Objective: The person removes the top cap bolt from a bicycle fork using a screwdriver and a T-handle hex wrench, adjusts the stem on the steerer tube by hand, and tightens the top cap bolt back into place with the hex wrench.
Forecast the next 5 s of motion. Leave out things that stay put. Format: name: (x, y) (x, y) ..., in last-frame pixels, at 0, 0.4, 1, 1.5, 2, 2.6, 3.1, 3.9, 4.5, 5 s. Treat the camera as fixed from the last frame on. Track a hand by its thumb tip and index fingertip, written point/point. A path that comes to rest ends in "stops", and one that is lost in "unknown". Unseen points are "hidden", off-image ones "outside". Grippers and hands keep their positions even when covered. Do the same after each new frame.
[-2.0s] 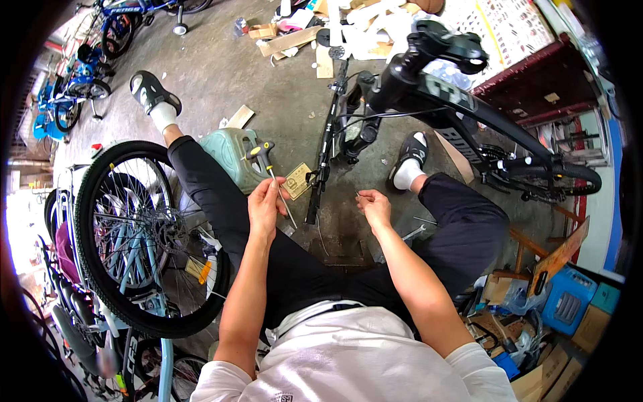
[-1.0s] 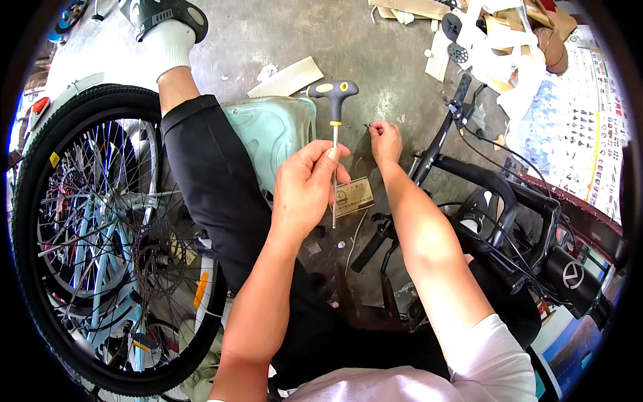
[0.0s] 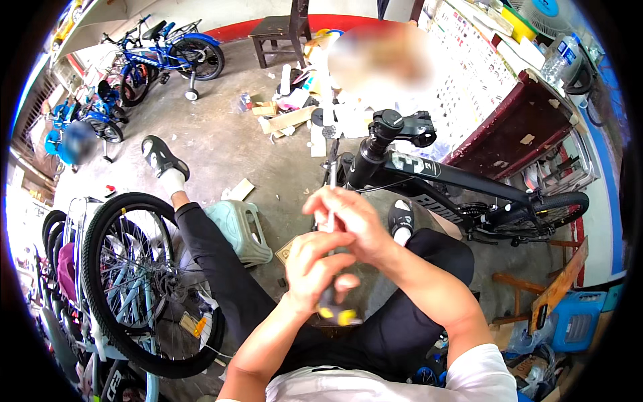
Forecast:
grey and yellow T-handle hex wrench: (331, 271) (368, 253) (365, 244) (365, 243) (356, 243) (339, 248) (326, 243) (339, 241) (345, 242) (343, 245)
black bicycle stem: (404, 128) (404, 128) (404, 128) (404, 128) (399, 125) (392, 133) (406, 127) stops
left hand: (362, 281)/(346, 256) (398, 265)/(384, 242) (355, 293)/(350, 268) (369, 291)/(381, 262) (369, 286)/(366, 262) (352, 287)/(339, 266) (270, 277)/(308, 250) (347, 286)/(315, 271) (357, 293)/(311, 273) (346, 299)/(311, 284)
right hand: (327, 191)/(307, 212) (368, 170)/(354, 200) (370, 165)/(359, 195) (409, 146)/(416, 167) (384, 144)/(396, 118) (373, 149)/(393, 130) (400, 207)/(411, 192) (351, 212)/(328, 225) (352, 210)/(332, 229) (346, 211)/(330, 236)

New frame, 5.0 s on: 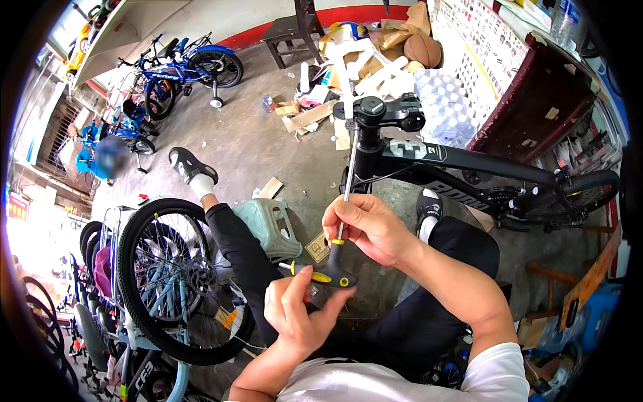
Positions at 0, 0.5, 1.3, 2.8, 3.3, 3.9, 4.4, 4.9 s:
grey and yellow T-handle hex wrench: (340, 235) (346, 234) (346, 236) (350, 236) (344, 235) (353, 237) stops
left hand: (348, 290)/(307, 273) (323, 278)/(344, 289) (360, 289)/(323, 276) (355, 279)/(327, 269) (354, 284)/(322, 275) (354, 285)/(325, 269) (353, 288)/(309, 271) (368, 316)/(351, 302)
right hand: (340, 202)/(327, 227) (347, 199)/(330, 227) (342, 205)/(335, 230) (346, 199)/(340, 226) (340, 198)/(335, 226) (350, 195)/(340, 224) (344, 197)/(339, 225) (348, 201)/(343, 229)

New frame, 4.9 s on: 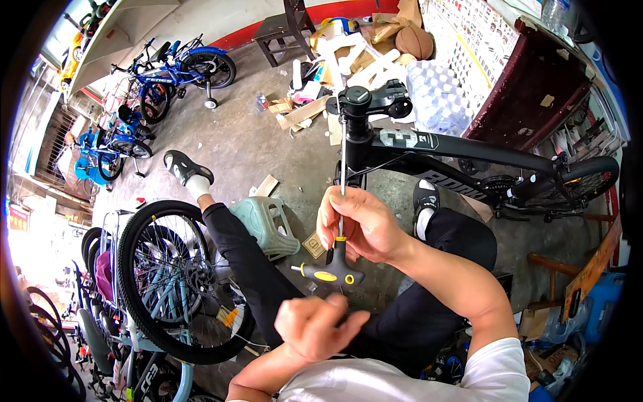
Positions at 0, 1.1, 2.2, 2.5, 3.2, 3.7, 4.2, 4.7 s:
grey and yellow T-handle hex wrench: (341, 232) (316, 249) (289, 262) (280, 235) (270, 206) (270, 206) (285, 225) (310, 230)
black bicycle stem: (376, 100) (376, 100) (376, 100) (376, 100) (376, 100) (376, 100) (376, 100) (389, 100)
small metal bolt: (344, 119) hidden (323, 145) (302, 203) (326, 200) (319, 198) hidden hidden
left hand: (363, 310)/(342, 296) (308, 220)/(332, 227) (277, 237)/(294, 243) (273, 212)/(288, 218) (264, 189)/(277, 193) (263, 186)/(277, 190) (282, 205)/(295, 210) (324, 204)/(313, 199)
right hand: (336, 194)/(332, 222) (304, 254)/(314, 265) (333, 153)/(314, 164) (302, 214)/(310, 211) (324, 204)/(329, 202) (320, 201)/(326, 197) (298, 227)/(292, 217) (430, 80)/(393, 71)

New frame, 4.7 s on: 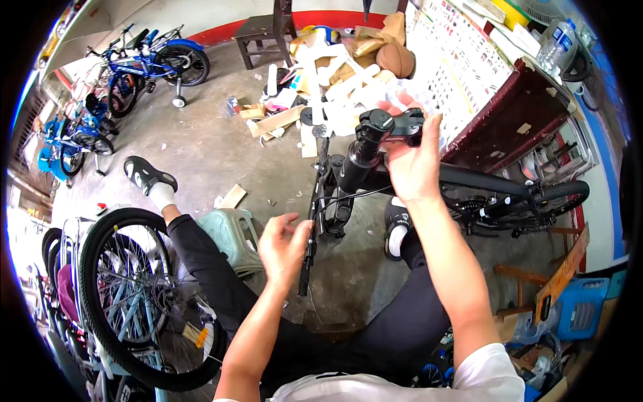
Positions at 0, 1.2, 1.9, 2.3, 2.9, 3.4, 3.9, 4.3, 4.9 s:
grey and yellow T-handle hex wrench: (291, 251) (324, 222) stops
left hand: (307, 224)/(294, 218) (349, 213)/(334, 189) stops
right hand: (444, 114)/(403, 97) (417, 101)/(397, 101) (395, 134)/(397, 123) (394, 123)/(396, 118) (392, 121)/(396, 114) (392, 121)/(394, 114) (396, 125)/(400, 119) (401, 122)/(406, 117) (409, 119)/(410, 114)

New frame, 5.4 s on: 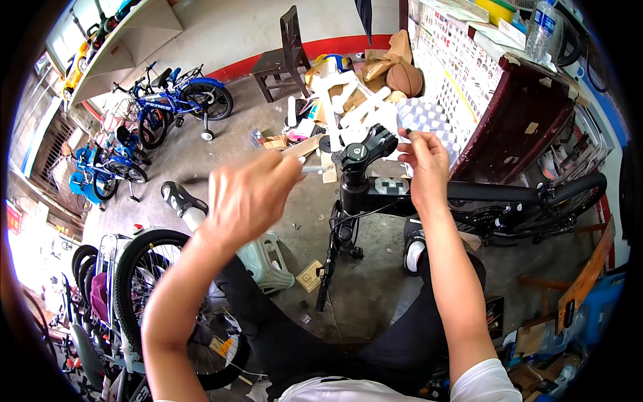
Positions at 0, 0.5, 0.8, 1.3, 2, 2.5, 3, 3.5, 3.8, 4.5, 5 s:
grey and yellow T-handle hex wrench: (251, 176) (317, 59) (335, 59) (303, 64) (373, 66) (367, 64) (363, 61) (343, 96) (362, 82) (244, 66) (286, 273)
small black rubber plug: (408, 132) (393, 133) (394, 135) (392, 136) (392, 138) (394, 139) (396, 139) (396, 139) (399, 139) (410, 123) (365, 145)
left hand: (296, 174)/(286, 173) (339, 131)/(332, 132) (348, 138)/(334, 140) (336, 131)/(381, 114) (413, 12)/(381, 12) (384, 10)/(340, 18) outside/(371, 15) (315, 11)/(367, 33) (394, 37)/(367, 29) (264, 43)/(277, 47) (286, 264)/(291, 263)
right hand: (414, 134)/(409, 134) (399, 135)/(395, 137) (397, 136)/(393, 141) (395, 137)/(392, 141) (392, 139)/(390, 141) (390, 141)/(387, 143) (391, 141)/(389, 142) (390, 140)/(388, 144) (392, 140)/(390, 144) (412, 131)/(412, 130) (378, 147)/(375, 145)

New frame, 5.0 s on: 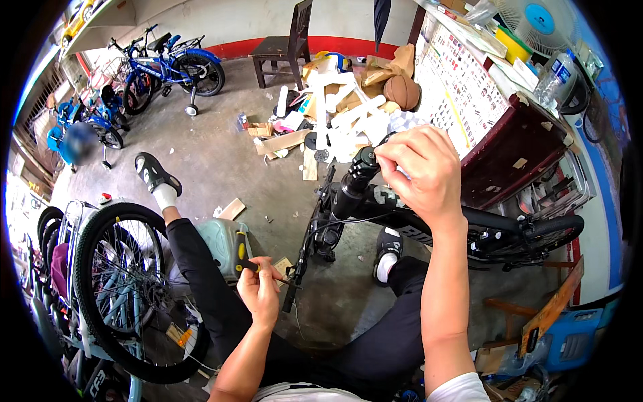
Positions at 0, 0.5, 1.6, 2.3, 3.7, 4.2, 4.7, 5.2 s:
grey and yellow T-handle hex wrench: (261, 271) (286, 291) (291, 290) (294, 292) (324, 231) (302, 190) (332, 136) (334, 139)
black bicycle stem: (372, 159) (372, 159) (382, 155) (379, 161) (363, 147) (359, 148) (363, 150) (365, 149)
left hand: (262, 261)/(267, 261) (292, 286)/(293, 286) (300, 290)/(297, 293) (306, 295)/(302, 298) (350, 239)/(323, 240) (321, 193)/(308, 185) (359, 138)/(342, 135) (360, 138)/(340, 138)
right hand: (389, 155)/(390, 153) (397, 158)/(393, 151) (374, 185)/(376, 158) (381, 152)/(390, 151) (364, 166)/(370, 148) (392, 154)/(392, 146) (388, 157)/(388, 151) (389, 156)/(387, 149)

